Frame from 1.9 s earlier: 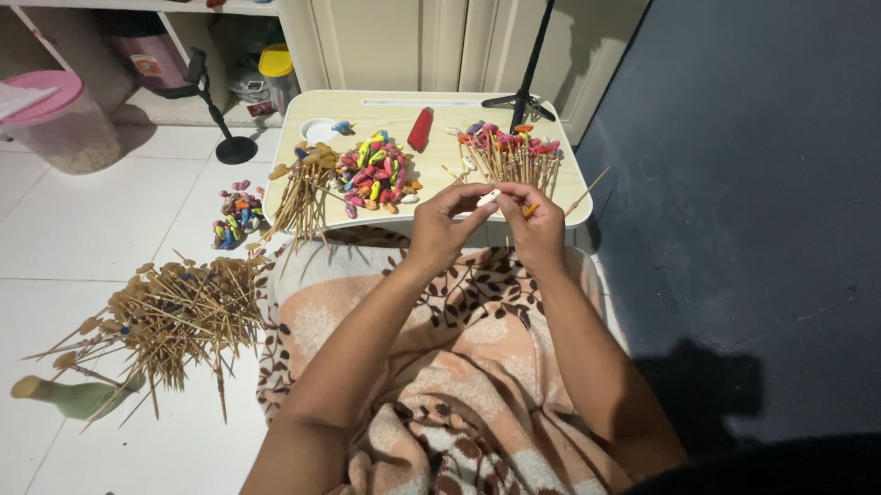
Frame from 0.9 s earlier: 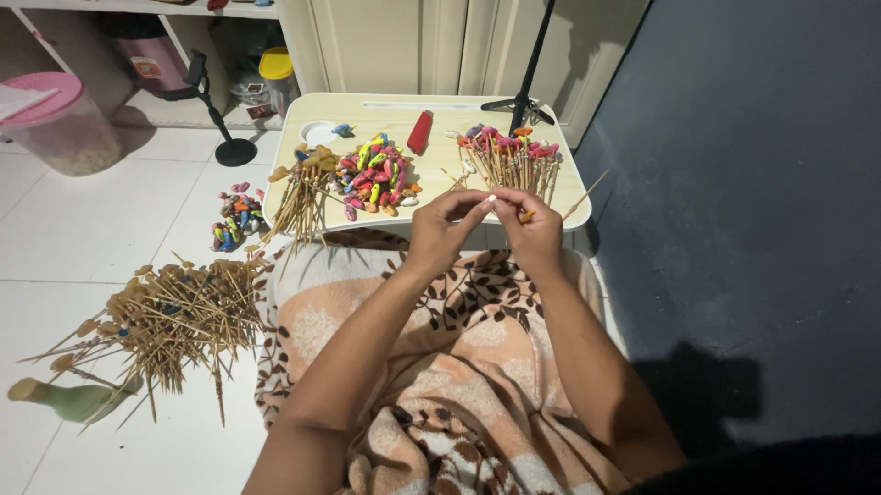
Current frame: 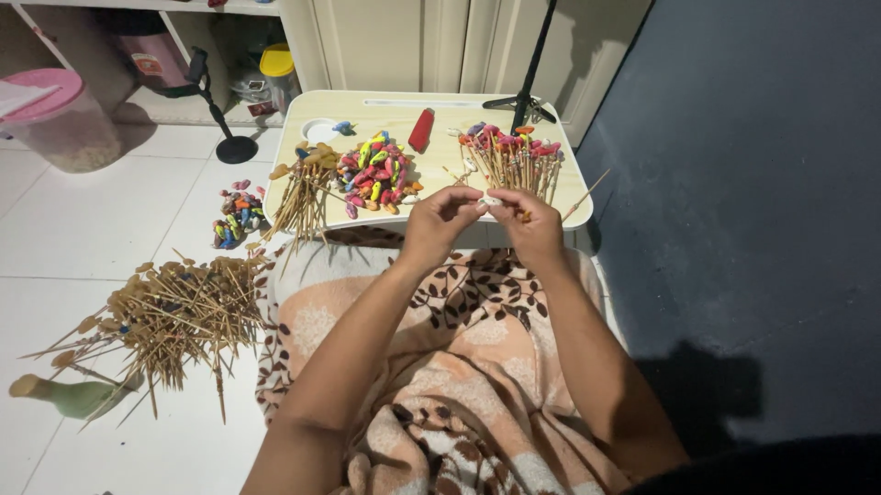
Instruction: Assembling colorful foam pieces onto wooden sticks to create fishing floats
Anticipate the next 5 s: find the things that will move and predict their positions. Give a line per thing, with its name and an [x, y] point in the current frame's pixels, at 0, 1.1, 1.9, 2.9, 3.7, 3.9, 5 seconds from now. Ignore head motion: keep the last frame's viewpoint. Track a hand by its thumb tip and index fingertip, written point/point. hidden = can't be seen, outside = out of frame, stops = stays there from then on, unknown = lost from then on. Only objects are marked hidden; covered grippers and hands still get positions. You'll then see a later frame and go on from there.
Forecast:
wooden stick with colored bands: hidden hidden hidden hidden [529, 227] [530, 234] [542, 154]
thin orange hand tool: [526, 216] [545, 204] hidden hidden [527, 183] [528, 185] hidden
left hand: [483, 210]/[478, 196] [361, 154]/[358, 153] [458, 212]/[460, 197] [456, 216]/[455, 202] [456, 209]/[453, 195] [456, 204]/[448, 189] [464, 213]/[462, 195]
right hand: [489, 206]/[488, 193] [514, 201]/[519, 184] [503, 192]/[506, 183] [512, 178]/[513, 190] [512, 180]/[506, 179] [509, 185]/[504, 182] [490, 210]/[492, 188]

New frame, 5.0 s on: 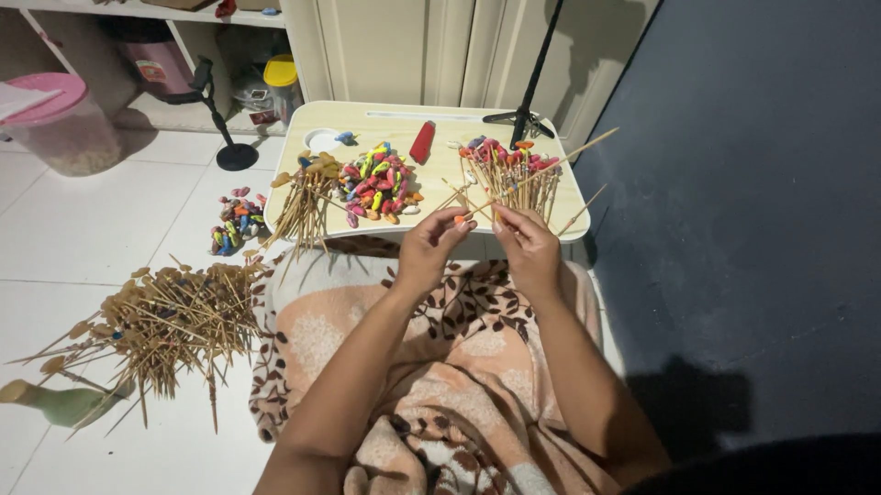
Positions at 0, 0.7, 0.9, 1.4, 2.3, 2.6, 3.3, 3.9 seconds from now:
orange foam piece: [460, 220] [476, 229] [479, 233] [478, 235] [474, 229] stops
wooden stick with colored bands: [542, 170] [555, 169] [563, 178] [563, 177] [573, 215] [571, 233] [551, 179] [552, 184]
left hand: [465, 227]/[463, 209] [485, 238]/[479, 215] [486, 243]/[482, 221] [486, 246]/[482, 223] [480, 239]/[483, 219] [481, 238]/[485, 218] [484, 242]/[480, 221] [479, 239]/[474, 217]
right hand: [490, 225]/[493, 203] [488, 236]/[491, 232] [493, 241]/[494, 236] [493, 244]/[494, 239] [487, 239]/[492, 233] [483, 241]/[479, 239] [490, 234]/[491, 228] [492, 233]/[483, 228]

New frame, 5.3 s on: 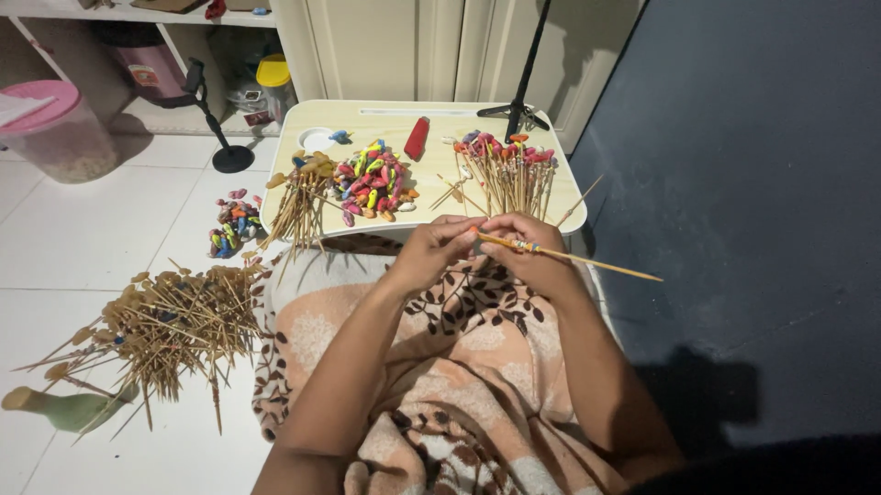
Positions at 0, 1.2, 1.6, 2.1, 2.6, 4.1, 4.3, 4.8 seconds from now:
orange foam piece: [474, 231] [477, 233] [484, 229] [482, 226] [481, 223] [471, 212] [472, 215] [479, 229]
wooden stick with colored bands: [570, 257] [524, 305] [566, 289] [571, 268] [568, 264] [517, 223] [532, 226] [483, 179]
right hand: [482, 248]/[486, 231] [488, 244]/[484, 234] [493, 241]/[499, 232] [492, 240]/[487, 240] [488, 235]/[489, 218] [473, 228]/[478, 205] [475, 228]/[476, 207] [470, 228]/[479, 224]

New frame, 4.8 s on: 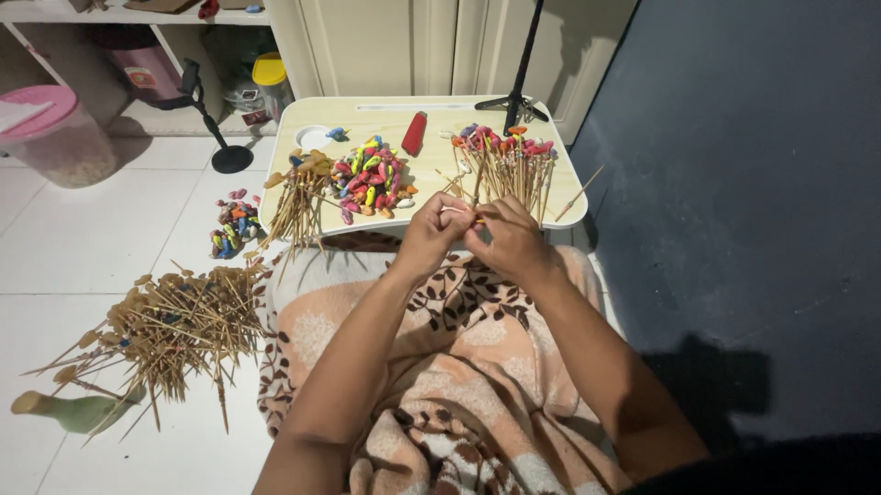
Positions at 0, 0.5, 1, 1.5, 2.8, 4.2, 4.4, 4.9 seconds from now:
wooden stick with colored bands: [479, 172] [557, 184] [506, 180] [446, 175] hidden hidden hidden hidden
thin orange hand tool: hidden hidden [505, 214] [522, 222] [524, 215] [512, 214] [505, 220] [502, 219]
left hand: [471, 212]/[469, 204] [471, 218]/[460, 219] [476, 212]/[481, 182] [497, 230]/[499, 210] [305, 158]/[302, 146] [484, 219]/[479, 204] [480, 223]/[469, 212] [474, 226]/[467, 211]
right hand: [467, 222]/[476, 218] [469, 228]/[489, 233] [493, 221]/[477, 195] [504, 225]/[499, 214] [519, 194]/[524, 194] [483, 213]/[488, 206] [473, 216]/[477, 210] [477, 224]/[475, 219]

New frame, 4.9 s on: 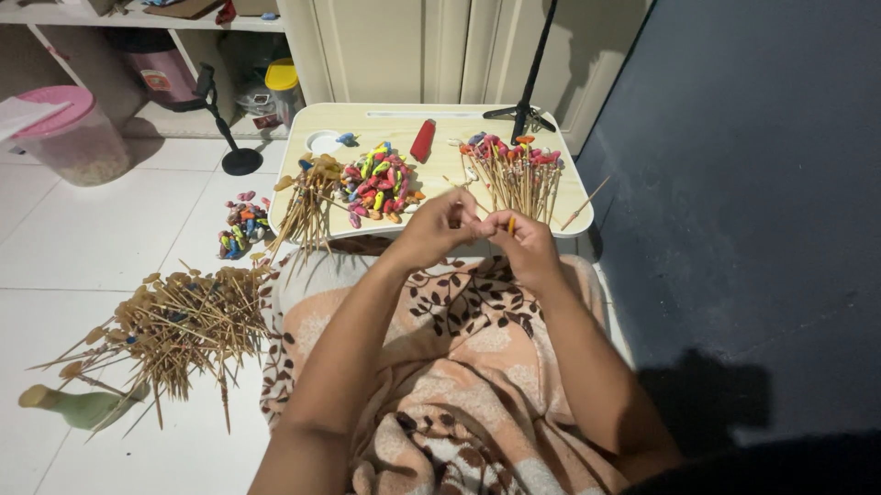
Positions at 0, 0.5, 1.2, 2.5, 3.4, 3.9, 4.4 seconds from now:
orange foam piece: hidden [494, 227] [490, 232] [503, 227] [495, 212] stops
thin orange hand tool: [511, 227] [506, 257] [510, 262] hidden [540, 227] [538, 225] [537, 219]
left hand: [483, 233]/[477, 218] [496, 228]/[486, 222] [488, 223]/[486, 222] [490, 232]/[496, 222] [484, 214]/[485, 207] [493, 222]/[493, 212] [487, 211]/[492, 201]
right hand: [486, 231]/[484, 226] [498, 228]/[491, 229] [500, 230]/[491, 235] [480, 240]/[491, 201] [500, 219]/[502, 199] [503, 218]/[504, 210] [504, 213]/[503, 205]

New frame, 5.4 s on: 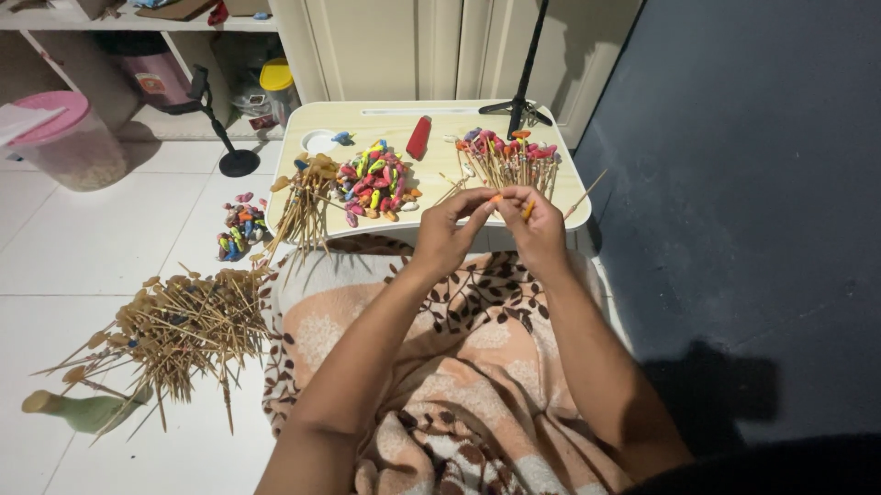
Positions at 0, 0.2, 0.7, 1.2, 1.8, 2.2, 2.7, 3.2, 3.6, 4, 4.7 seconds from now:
orange foam piece: [496, 199] [497, 202] [499, 200] [497, 201] [496, 203] [495, 204] [495, 204] [490, 203] [490, 200] [487, 205] [410, 160]
left hand: [491, 207]/[494, 195] [491, 211]/[495, 202] [498, 207]/[497, 197] [497, 207]/[496, 200] [495, 210]/[492, 202] [485, 211]/[483, 199] [492, 214]/[489, 197] [478, 203]/[482, 194] [481, 206]/[483, 191] [480, 209]/[481, 197] [412, 169]/[416, 163]

